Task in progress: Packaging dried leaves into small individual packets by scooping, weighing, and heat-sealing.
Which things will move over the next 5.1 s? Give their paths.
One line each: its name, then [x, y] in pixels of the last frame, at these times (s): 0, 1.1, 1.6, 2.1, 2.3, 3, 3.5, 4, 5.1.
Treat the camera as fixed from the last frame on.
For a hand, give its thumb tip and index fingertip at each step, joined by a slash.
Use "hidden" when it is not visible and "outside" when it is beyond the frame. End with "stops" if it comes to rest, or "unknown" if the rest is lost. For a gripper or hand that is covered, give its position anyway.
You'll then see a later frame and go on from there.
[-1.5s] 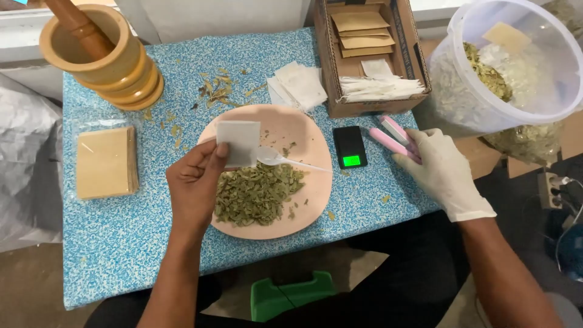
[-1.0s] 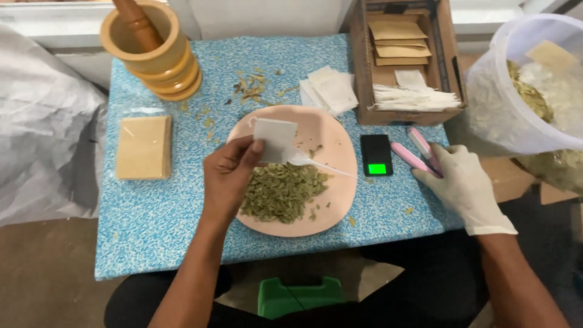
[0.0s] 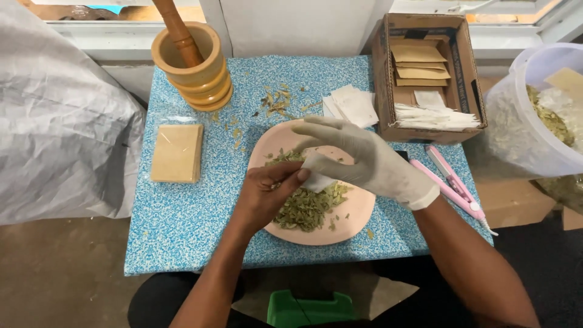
sealed white tea bag: [316, 176] [322, 177] [418, 81] [406, 100] [403, 102] hidden hidden hidden hidden
left hand: [305, 175]/[311, 165] [309, 171]/[316, 163] [302, 168]/[307, 160] [295, 156]/[303, 152] [294, 157]/[303, 152] [293, 157]/[302, 152] [296, 158]/[304, 153] [289, 157]/[297, 152] [282, 158]/[291, 150]
right hand: [310, 165]/[291, 126] [336, 169]/[327, 163] [437, 82]/[431, 78] [408, 100]/[406, 103] [409, 102]/[400, 106] [391, 156]/[392, 112] [389, 144]/[397, 121] [388, 139]/[391, 105] [368, 122]/[365, 108]

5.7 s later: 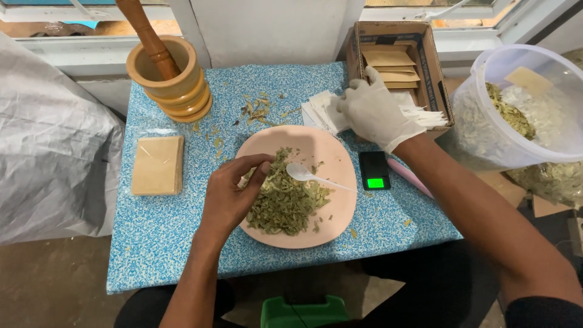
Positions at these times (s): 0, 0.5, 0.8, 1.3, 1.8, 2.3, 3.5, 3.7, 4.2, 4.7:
white tea bag with string: [328, 109] [329, 111] [333, 109] [295, 143] [293, 173] [293, 165] [291, 179] [286, 173] [263, 167] [259, 168]
white plastic spoon: [314, 177] [314, 177] [314, 177] [314, 177] hidden hidden hidden hidden [309, 175] [332, 187]
left hand: [266, 163]/[274, 155] [265, 163]/[272, 156] [267, 167]/[272, 158] [279, 174]/[265, 137] [286, 176]/[287, 166] [282, 169]/[286, 155] [301, 189]/[298, 158] [291, 185]/[288, 157] [269, 174]/[267, 147] [269, 175]/[265, 148]
right hand: [345, 112]/[342, 108] [351, 113]/[350, 112] [344, 99]/[351, 105] [310, 149]/[309, 143] [292, 169]/[294, 172] [306, 165]/[304, 153] [299, 185]/[292, 178] [308, 173]/[305, 161] [322, 187]/[327, 174] [348, 181]/[342, 183]

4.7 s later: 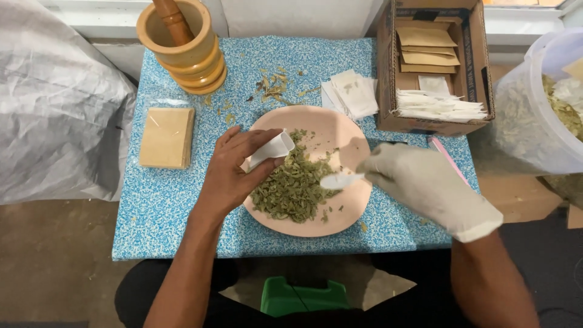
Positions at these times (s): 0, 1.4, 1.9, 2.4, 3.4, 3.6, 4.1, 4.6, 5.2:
white tea bag with string: [271, 150] [287, 161] [280, 157] [276, 156] [279, 161] [285, 163] [291, 163] [304, 167] [297, 164]
white plastic spoon: [348, 179] [350, 160] [342, 160] [332, 166] [347, 155] [351, 150] [351, 152] [343, 154] [320, 151]
left hand: [280, 160]/[279, 130] [297, 174]/[296, 144] [289, 169]/[289, 139] [288, 168]/[287, 138] [289, 170]/[287, 141] [294, 172]/[295, 143] [297, 174]/[300, 146] [304, 178]/[310, 147] [303, 177]/[304, 136]
right hand: [366, 173]/[359, 175] [364, 156]/[355, 158] [352, 163]/[350, 158] [352, 161]/[344, 162] [359, 158]/[356, 151] [367, 152]/[364, 146] [371, 152]/[364, 149] [357, 150]/[366, 152] [365, 130]/[339, 143]

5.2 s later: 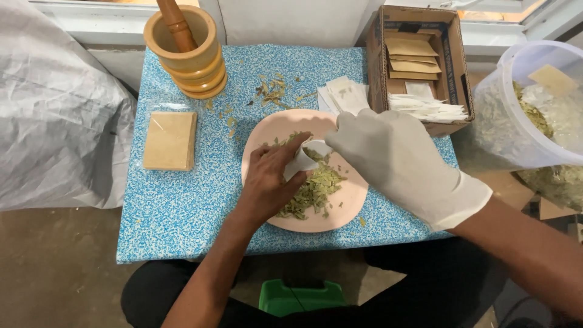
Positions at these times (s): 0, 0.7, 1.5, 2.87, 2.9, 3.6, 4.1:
white tea bag with string: [300, 161] [294, 154] [279, 154] [309, 172] [308, 172] [289, 159] [277, 153]
white plastic spoon: [323, 148] [321, 133] [325, 171] [325, 155] [324, 155] [346, 127] [347, 170]
left hand: [306, 174]/[306, 135] [307, 160]/[305, 141] [294, 155]/[290, 141] [319, 187]/[310, 160] [318, 185]/[309, 161] [303, 167]/[296, 152] [296, 154]/[290, 153]
right hand: [365, 127]/[342, 140] [356, 145]/[339, 121] [332, 170]/[331, 163] [361, 138]/[352, 151] [367, 137]/[347, 151] [364, 127]/[360, 117] [360, 161]/[364, 169]

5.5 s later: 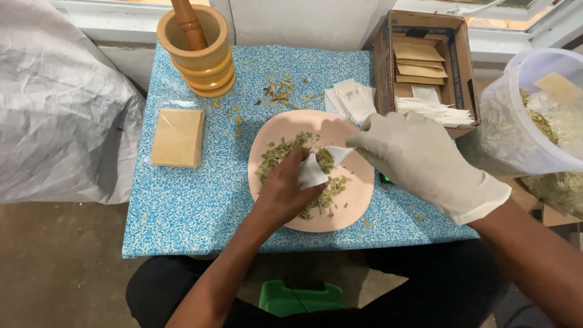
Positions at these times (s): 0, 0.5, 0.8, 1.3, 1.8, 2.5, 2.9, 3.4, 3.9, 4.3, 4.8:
white tea bag with string: [312, 171] [310, 166] [311, 164] [302, 158] [296, 156] [305, 164] [321, 148] [319, 148] [313, 146] [315, 145] [319, 146]
white plastic spoon: [343, 152] [334, 149] [340, 145] [357, 138] [337, 177] stops
left hand: [324, 189]/[312, 160] [324, 177]/[307, 152] [324, 176]/[307, 159] [318, 165]/[303, 149] [316, 157]/[299, 146] [315, 167]/[308, 153] [306, 159]/[313, 137] [304, 151]/[309, 142] [297, 143]/[301, 137] [305, 148]/[307, 141] [305, 143]/[309, 141]
right hand: [364, 142]/[364, 148] [384, 139]/[347, 135] [375, 138]/[360, 134] [369, 147]/[365, 133] [348, 183]/[347, 178] [314, 175]/[322, 163] [337, 149]/[339, 139] [330, 150]/[325, 138] [325, 155]/[325, 150] [323, 156]/[324, 147] [331, 150]/[332, 137]

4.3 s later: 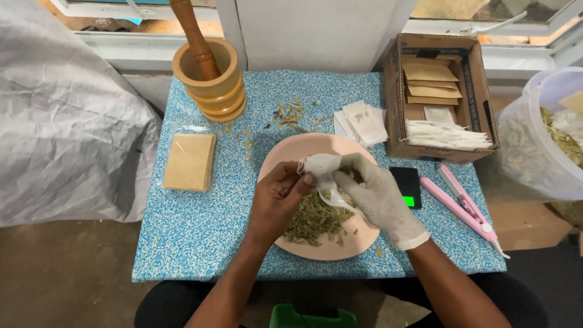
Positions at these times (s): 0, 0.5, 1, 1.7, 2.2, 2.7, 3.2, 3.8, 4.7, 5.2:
white tea bag with string: [322, 170] [325, 172] [400, 157] [412, 171] [413, 171] [413, 172] [413, 171] [421, 168] [415, 174] [415, 175]
left hand: [310, 174]/[313, 167] [310, 170]/[315, 166] [287, 170]/[261, 128] [282, 164]/[272, 132] [283, 165]/[275, 134] [293, 163]/[293, 137] [293, 165]/[307, 150] [291, 172]/[303, 158] [289, 175]/[301, 161] [288, 176]/[299, 163]
right hand: [330, 181]/[331, 171] [337, 176]/[339, 162] [410, 160]/[415, 148] [428, 173]/[429, 166] [426, 176]/[431, 164] [424, 175]/[430, 161] [421, 177]/[427, 163] [438, 167]/[439, 160] [421, 178]/[429, 166] [423, 179]/[428, 168]

